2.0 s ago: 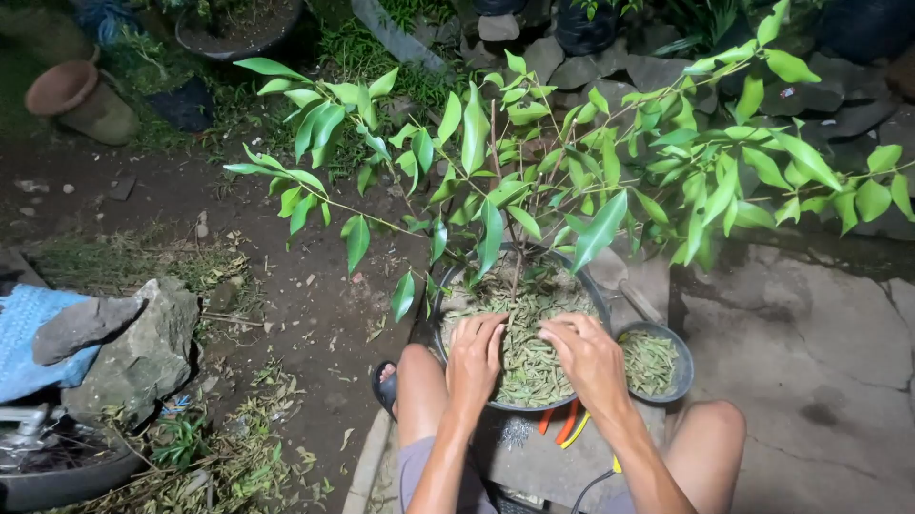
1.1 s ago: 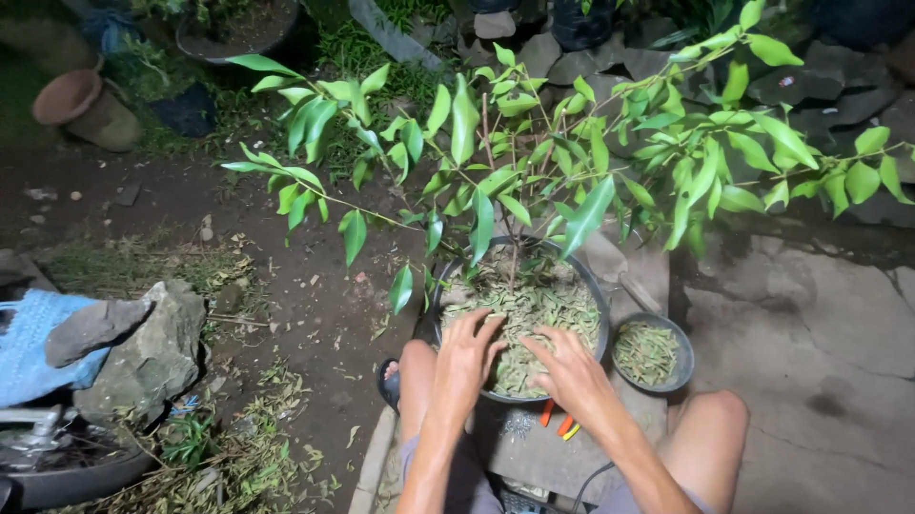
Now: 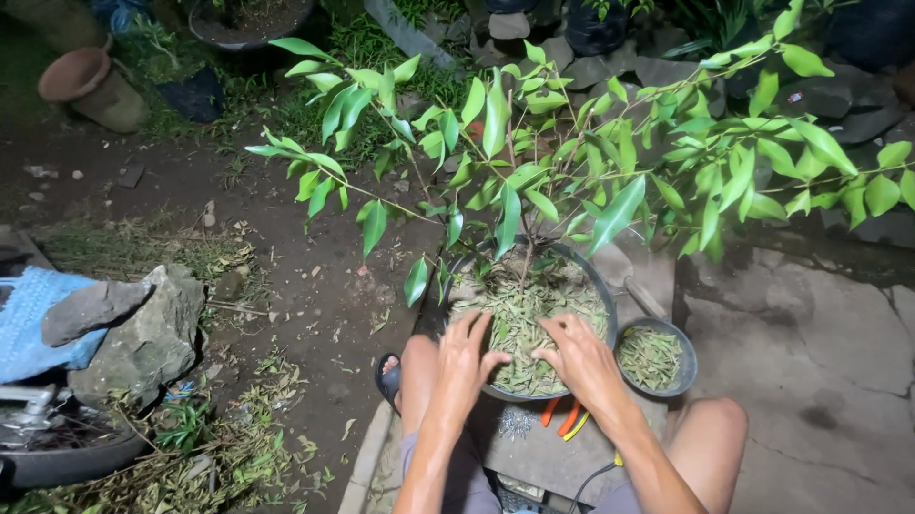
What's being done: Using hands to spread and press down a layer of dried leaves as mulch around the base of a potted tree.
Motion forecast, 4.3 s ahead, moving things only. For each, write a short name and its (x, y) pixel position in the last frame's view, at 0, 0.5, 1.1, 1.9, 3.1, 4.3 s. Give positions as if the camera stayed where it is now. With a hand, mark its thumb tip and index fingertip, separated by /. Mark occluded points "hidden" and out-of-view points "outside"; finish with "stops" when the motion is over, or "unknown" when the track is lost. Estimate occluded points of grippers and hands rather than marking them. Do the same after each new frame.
pile of dried leaves: (526, 334) (534, 339) (536, 333) (531, 338) (536, 334) (554, 335)
left hand: (511, 353)/(492, 313) (513, 324)/(514, 313) (508, 312)/(506, 312) (517, 324)/(515, 313) (527, 327)/(522, 312) (537, 335)/(537, 318)
right hand: (535, 355)/(537, 326) (551, 336)/(547, 326) (556, 333)/(554, 325) (542, 357)/(532, 337) (554, 334)/(549, 328) (655, 344)/(663, 316)

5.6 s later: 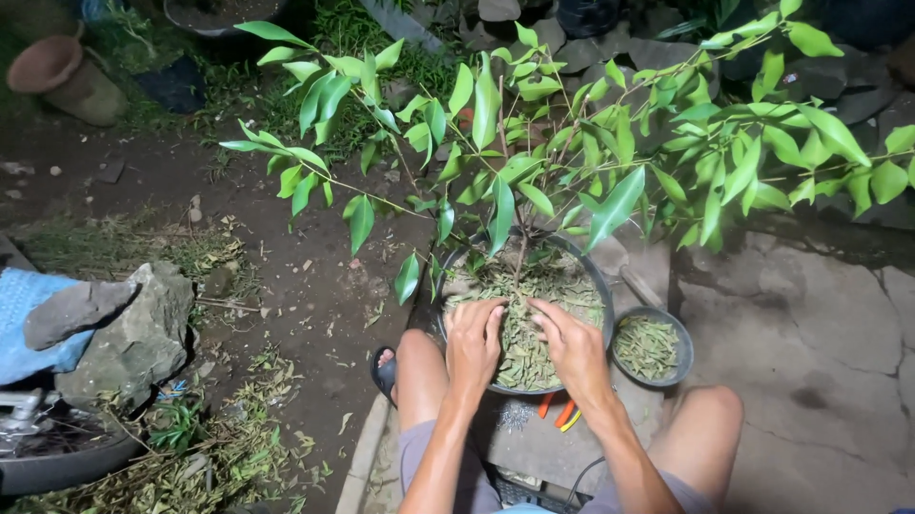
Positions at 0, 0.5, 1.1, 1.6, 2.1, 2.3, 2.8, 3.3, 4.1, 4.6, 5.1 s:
pile of dried leaves: (522, 331) (523, 331) (545, 331) (537, 334) (523, 330) (521, 329) (536, 328) (548, 329) (523, 332) stops
left hand: (501, 311)/(507, 301) (496, 309)/(503, 302) (511, 314)/(507, 298) (537, 361)/(527, 322) (496, 308)/(501, 296) (489, 307)/(495, 296) (484, 306)/(490, 295) (514, 314)/(500, 292) (498, 308)/(500, 295) (483, 306)/(490, 299) (483, 306)/(493, 301)
right hand: (537, 322)/(527, 302) (534, 323)/(536, 313) (650, 334)/(658, 320) (558, 326)/(547, 307) (534, 328)/(526, 311) (538, 322)/(530, 307) (643, 321)/(631, 310) (661, 334)/(664, 311) (535, 328)/(532, 315) (565, 311)/(565, 289) (567, 316)/(565, 295)

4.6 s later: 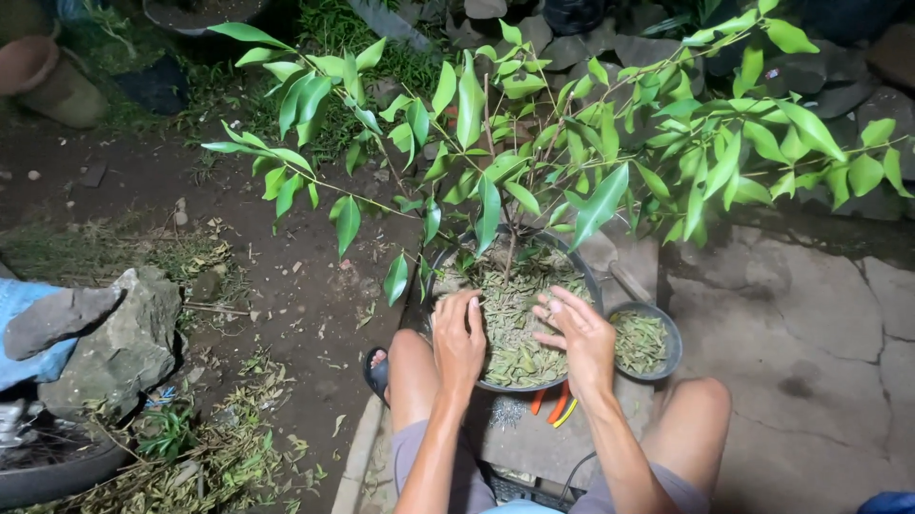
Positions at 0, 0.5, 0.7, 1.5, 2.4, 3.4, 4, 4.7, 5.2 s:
pile of dried leaves: (515, 328) (519, 328) (519, 328) (534, 327) (515, 332) (517, 331) (530, 328) (510, 332) (522, 333)
left hand: (473, 305)/(481, 297) (474, 304)/(483, 299) (474, 304)/(483, 300) (506, 313)/(497, 295) (496, 312)/(501, 296) (482, 308)/(493, 303) (485, 306)/(494, 299) (511, 362)/(488, 310) (525, 338)/(523, 308)
right hand: (554, 308)/(554, 285) (557, 312)/(554, 291) (556, 312)/(550, 288) (610, 322)/(608, 306) (522, 329)/(515, 308) (532, 327)/(536, 295) (654, 328)/(653, 304) (518, 334)/(512, 322) (533, 336)/(527, 314)

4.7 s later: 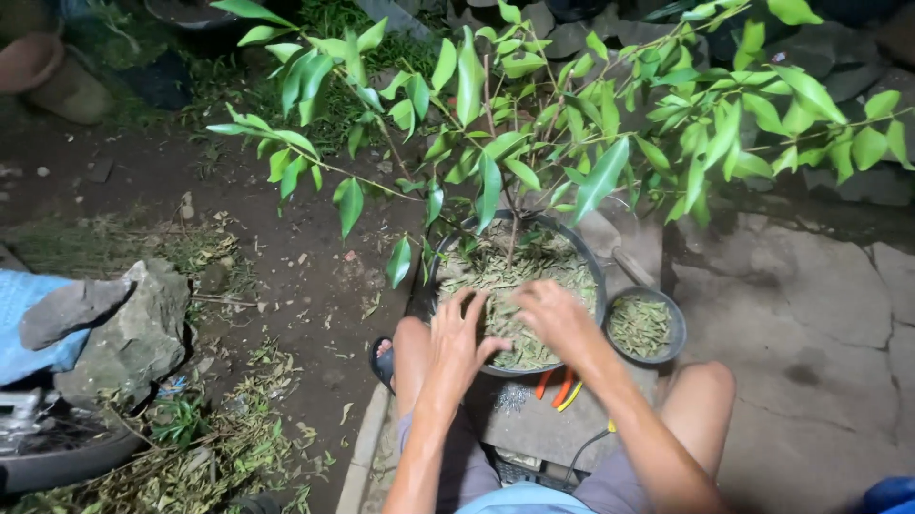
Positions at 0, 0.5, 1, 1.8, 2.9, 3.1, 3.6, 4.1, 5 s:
pile of dried leaves: (510, 314) (522, 315) (515, 313) (540, 311) (514, 308) (512, 311) (525, 313) (535, 312) (520, 309)
left hand: (512, 343)/(488, 292) (525, 318)/(523, 290) (488, 290)/(496, 285) (518, 309)/(520, 292) (511, 316)/(511, 307) (508, 315)/(511, 307) (521, 320)/(510, 285) (516, 313)/(516, 300) (517, 314)/(506, 282)
right hand: (518, 317)/(512, 305) (533, 318)/(528, 296) (537, 293)/(529, 270) (638, 309)/(646, 287) (518, 319)/(514, 302) (517, 314)/(514, 309) (543, 306)/(543, 303) (637, 322)/(641, 298) (532, 326)/(534, 294)

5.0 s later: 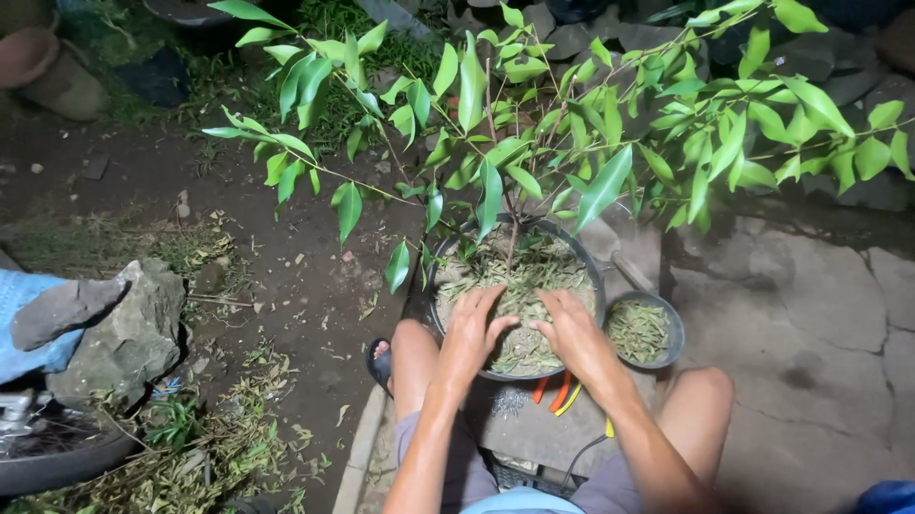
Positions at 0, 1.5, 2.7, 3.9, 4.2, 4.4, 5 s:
left hand: (517, 320)/(507, 287) (499, 300)/(503, 285) (503, 347)/(487, 304) (492, 296)/(500, 288) (491, 296)/(498, 290) (490, 297)/(499, 290) (501, 299)/(506, 292)
right hand: (532, 331)/(535, 299) (579, 292)/(585, 284) (541, 365)/(534, 309) (533, 305)/(532, 294) (528, 309)/(534, 295) (544, 309)/(539, 291) (628, 303)/(631, 293)

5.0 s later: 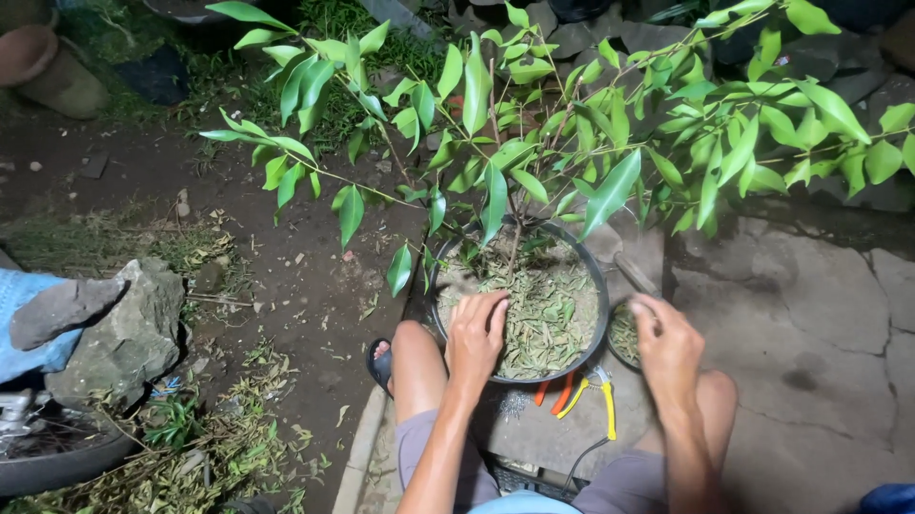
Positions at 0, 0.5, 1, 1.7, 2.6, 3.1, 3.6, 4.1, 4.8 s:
pile of dried leaves: (533, 320) (520, 315) (523, 321) (514, 323) (523, 322) (533, 320) (518, 322) stops
left hand: (504, 303)/(509, 296) (532, 357)/(516, 309) (501, 305)/(503, 292) (482, 297)/(491, 291) (488, 299)/(494, 296) (518, 320)/(515, 297) (499, 343)/(483, 302) (495, 301)/(499, 287) (487, 299)/(494, 291)
right hand: (633, 308)/(636, 297) (533, 347)/(524, 312) (545, 321)/(546, 294) (534, 307)/(535, 293) (565, 308)/(558, 299) (596, 328)/(599, 318) (547, 304)/(548, 290) (527, 315)/(526, 296) (545, 312)/(542, 302)

